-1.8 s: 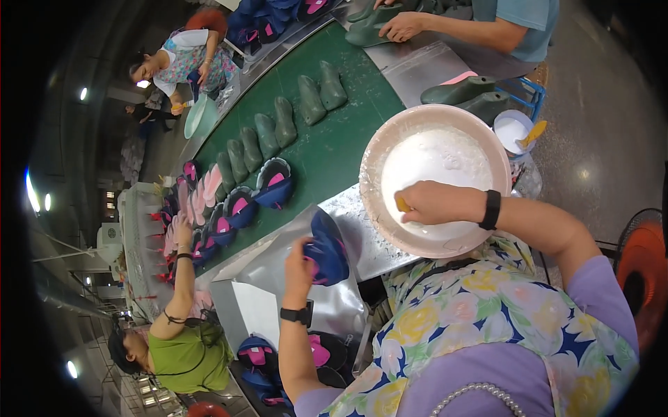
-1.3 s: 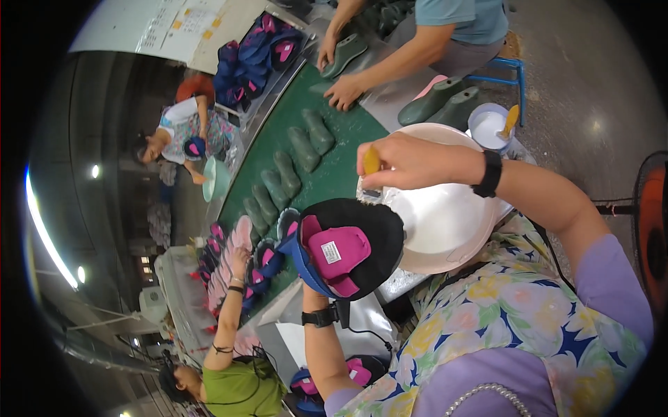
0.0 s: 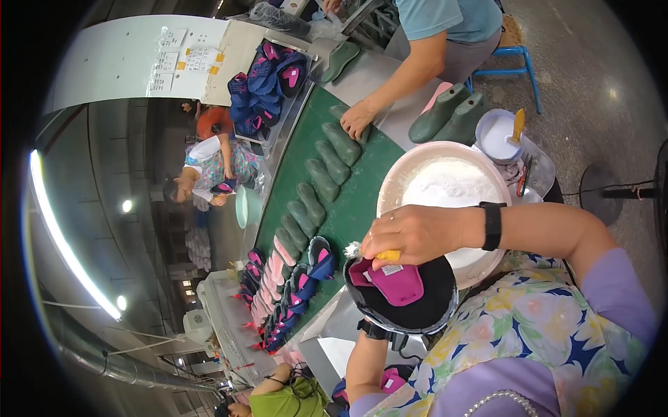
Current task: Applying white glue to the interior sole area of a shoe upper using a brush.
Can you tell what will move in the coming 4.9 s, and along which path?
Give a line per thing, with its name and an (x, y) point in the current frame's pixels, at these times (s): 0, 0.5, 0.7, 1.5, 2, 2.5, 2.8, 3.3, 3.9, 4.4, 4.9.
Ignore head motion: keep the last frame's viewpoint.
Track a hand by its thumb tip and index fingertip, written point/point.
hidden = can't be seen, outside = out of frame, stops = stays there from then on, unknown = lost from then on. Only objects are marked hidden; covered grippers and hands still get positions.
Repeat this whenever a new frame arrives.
yellow-handled glue brush: (374, 253) (408, 228) (421, 212) (421, 222) (413, 220) (435, 211) (436, 195) (440, 218) (434, 199) (436, 218) (357, 213)
navy shoe upper with pink lining: (402, 289) (388, 280) (377, 281) (355, 268) (351, 261) (345, 243) (327, 254) stops
navy shoe upper with pink lining: hidden hidden hidden hidden hidden (338, 384) (338, 384) (327, 370) (353, 314) (321, 318) (331, 294)
left hand: (377, 275)/(353, 264) (358, 272)/(338, 260) (341, 282)/(325, 269) (333, 272)/(330, 259) (332, 273)/(331, 262) (350, 255)/(336, 251) (337, 327)/(332, 320) (348, 353)/(339, 352) (398, 319)/(391, 310) (356, 305)/(343, 291) (321, 272)/(312, 256)
right hand: (379, 261)/(377, 249) (405, 238)/(410, 228) (420, 221)/(421, 211) (417, 236)/(417, 228) (413, 234)/(412, 226) (438, 206)/(436, 203) (433, 191)/(433, 188) (437, 214)/(438, 211) (431, 210)/(436, 203) (436, 227)/(437, 217) (355, 227)/(356, 216)

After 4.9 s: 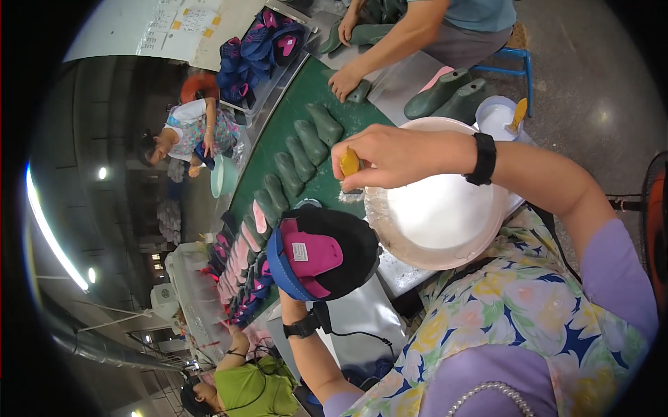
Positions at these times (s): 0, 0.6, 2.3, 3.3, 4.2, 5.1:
yellow-handled glue brush: (351, 173) (384, 157) (385, 186) (423, 183) stops
navy shoe upper with pink lining: (324, 253) (339, 215) (371, 254) (311, 227) (298, 237) (298, 237)
left hand: (297, 243)/(289, 226) (326, 218)/(305, 204) (338, 253)/(324, 239) (317, 240)/(311, 233) (272, 287)/(273, 272) (370, 376)/(354, 348)
right hand: (348, 188)/(349, 176) (372, 163)/(389, 151) (383, 207)/(382, 196) (423, 181)/(426, 175) (422, 178)/(423, 173) (421, 182)/(420, 178)

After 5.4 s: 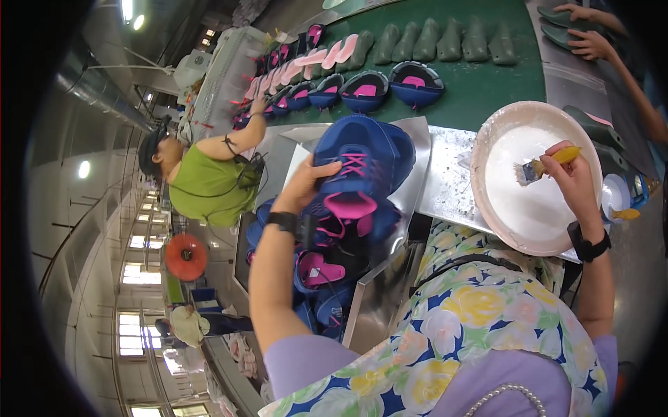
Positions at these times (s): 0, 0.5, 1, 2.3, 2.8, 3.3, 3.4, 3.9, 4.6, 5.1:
yellow-handled glue brush: (545, 166) (553, 159) (556, 161) (561, 121) (536, 129) (536, 121) (510, 127) (530, 130) (533, 120) (543, 145)
navy shoe upper with pink lining: (353, 167) (354, 173) (249, 147) (632, 136) (556, 91) (595, 154) (612, 176) (558, 153) (510, 159) (474, 118)
navy shoe upper with pink lining: (398, 154) (410, 156) (381, 166) stops
left hand: (343, 167)/(343, 152) (369, 186)/(369, 155) (232, 135)/(231, 117) (468, 106)/(468, 79) (443, 116)/(439, 92) (446, 157)/(452, 146) (463, 152)/(467, 149) (432, 147)/(436, 130) (410, 131)/(414, 112) (398, 129)/(401, 114)
right hand: (547, 159)/(549, 156) (555, 151)/(556, 148) (557, 152)/(558, 150) (553, 121)/(563, 121) (528, 122)/(528, 129) (526, 138)/(538, 124) (504, 149)/(513, 138) (523, 131)/(530, 127) (526, 124)/(531, 120) (534, 148)/(540, 139)

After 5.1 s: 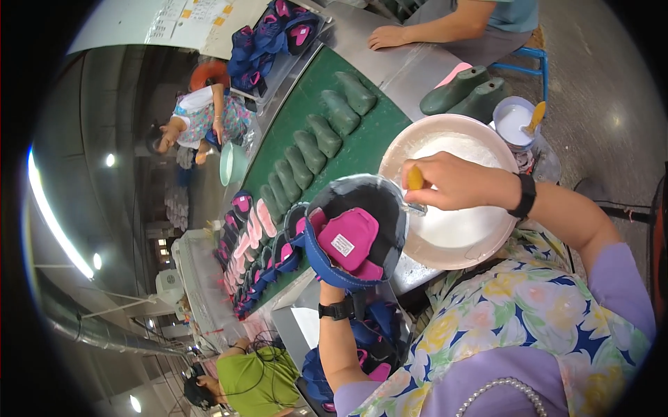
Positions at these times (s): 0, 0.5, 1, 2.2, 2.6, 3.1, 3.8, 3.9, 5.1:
yellow-handled glue brush: (415, 189) (426, 183) (436, 179) (404, 167) (405, 154) (410, 179) (379, 206) (395, 188) (408, 206)
navy shoe upper with pink lining: (353, 231) (338, 220) (304, 226) stops
navy shoe upper with pink lining: hidden (353, 279) (353, 279) (354, 255) (354, 222) (346, 202) (392, 244) (386, 235) (339, 214)
left hand: (340, 250)/(332, 236) (326, 241)/(317, 233) (308, 239)/(299, 228) (329, 258)/(323, 243) (328, 233)/(322, 219) (325, 228)/(309, 214) (374, 240)/(362, 227) (365, 244)/(353, 231) (334, 240)/(324, 227)
right hand: (410, 200)/(410, 186) (424, 185)/(428, 175) (435, 179)/(438, 173) (408, 181)/(408, 167) (397, 168)/(410, 152) (398, 182)/(411, 176) (382, 223)/(382, 209) (392, 203)/(397, 189) (408, 217)/(408, 204)

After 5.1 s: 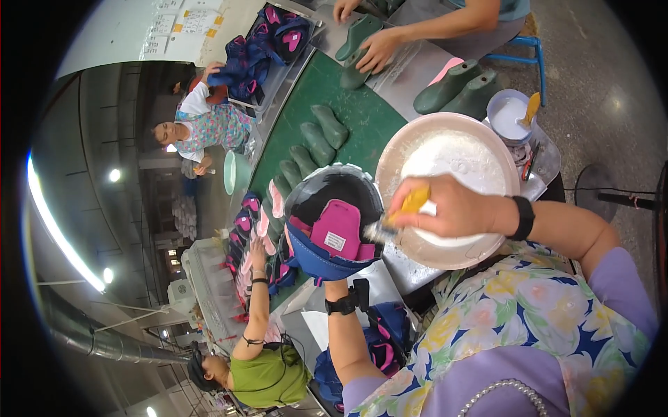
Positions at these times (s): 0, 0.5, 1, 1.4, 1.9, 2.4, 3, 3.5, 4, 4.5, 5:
yellow-handled glue brush: (400, 213) (401, 193) (436, 170) (428, 180) (433, 192) (423, 194) (431, 184) (377, 170) (398, 190) (404, 175) (378, 217)
navy shoe upper with pink lining: (336, 222) (341, 228) (325, 210) (320, 217) stops
navy shoe upper with pink lining: (388, 326) (388, 326) (388, 326) (388, 326) (390, 325) (365, 267) (337, 274) (361, 242) (346, 221) hidden hidden
left hand: (337, 245)/(327, 233) (341, 253)/(331, 242) (335, 227)/(323, 222) (324, 240)/(308, 232) (404, 310)/(393, 303) (352, 292)/(356, 288) (343, 278)/(323, 259) (345, 249)/(325, 231) (355, 229)/(331, 217) unknown
right hand: (400, 224)/(399, 210) (398, 206)/(400, 193) (434, 169)/(438, 161) (426, 177)/(428, 171) (429, 187)/(431, 181) (420, 201)/(425, 191) (431, 195)/(432, 184) (374, 188)/(379, 172) (387, 187)/(400, 183) (394, 191)/(400, 177) (379, 228)/(380, 214)

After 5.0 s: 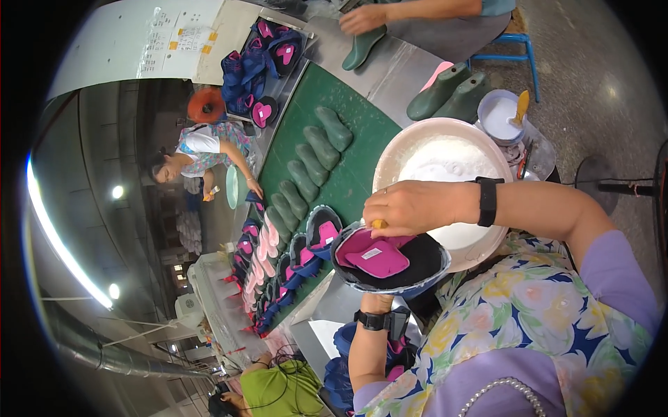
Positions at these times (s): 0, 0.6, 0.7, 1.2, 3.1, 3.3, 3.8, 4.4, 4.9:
yellow-handled glue brush: (376, 224) (415, 198) (417, 189) (392, 196) (438, 170) (437, 169) (443, 178) (416, 194) (429, 179)
navy shoe upper with pink lining: hidden hidden hidden hidden hidden (379, 328) (377, 326) (384, 252) (333, 277)
right hand: (377, 235)/(378, 222) (410, 212)/(418, 202) (421, 203)/(422, 190) (391, 211)/(392, 199) (438, 170)/(436, 166) (435, 165)/(434, 162) (442, 171)/(442, 169) (413, 202)/(419, 193) (428, 191)/(428, 180)

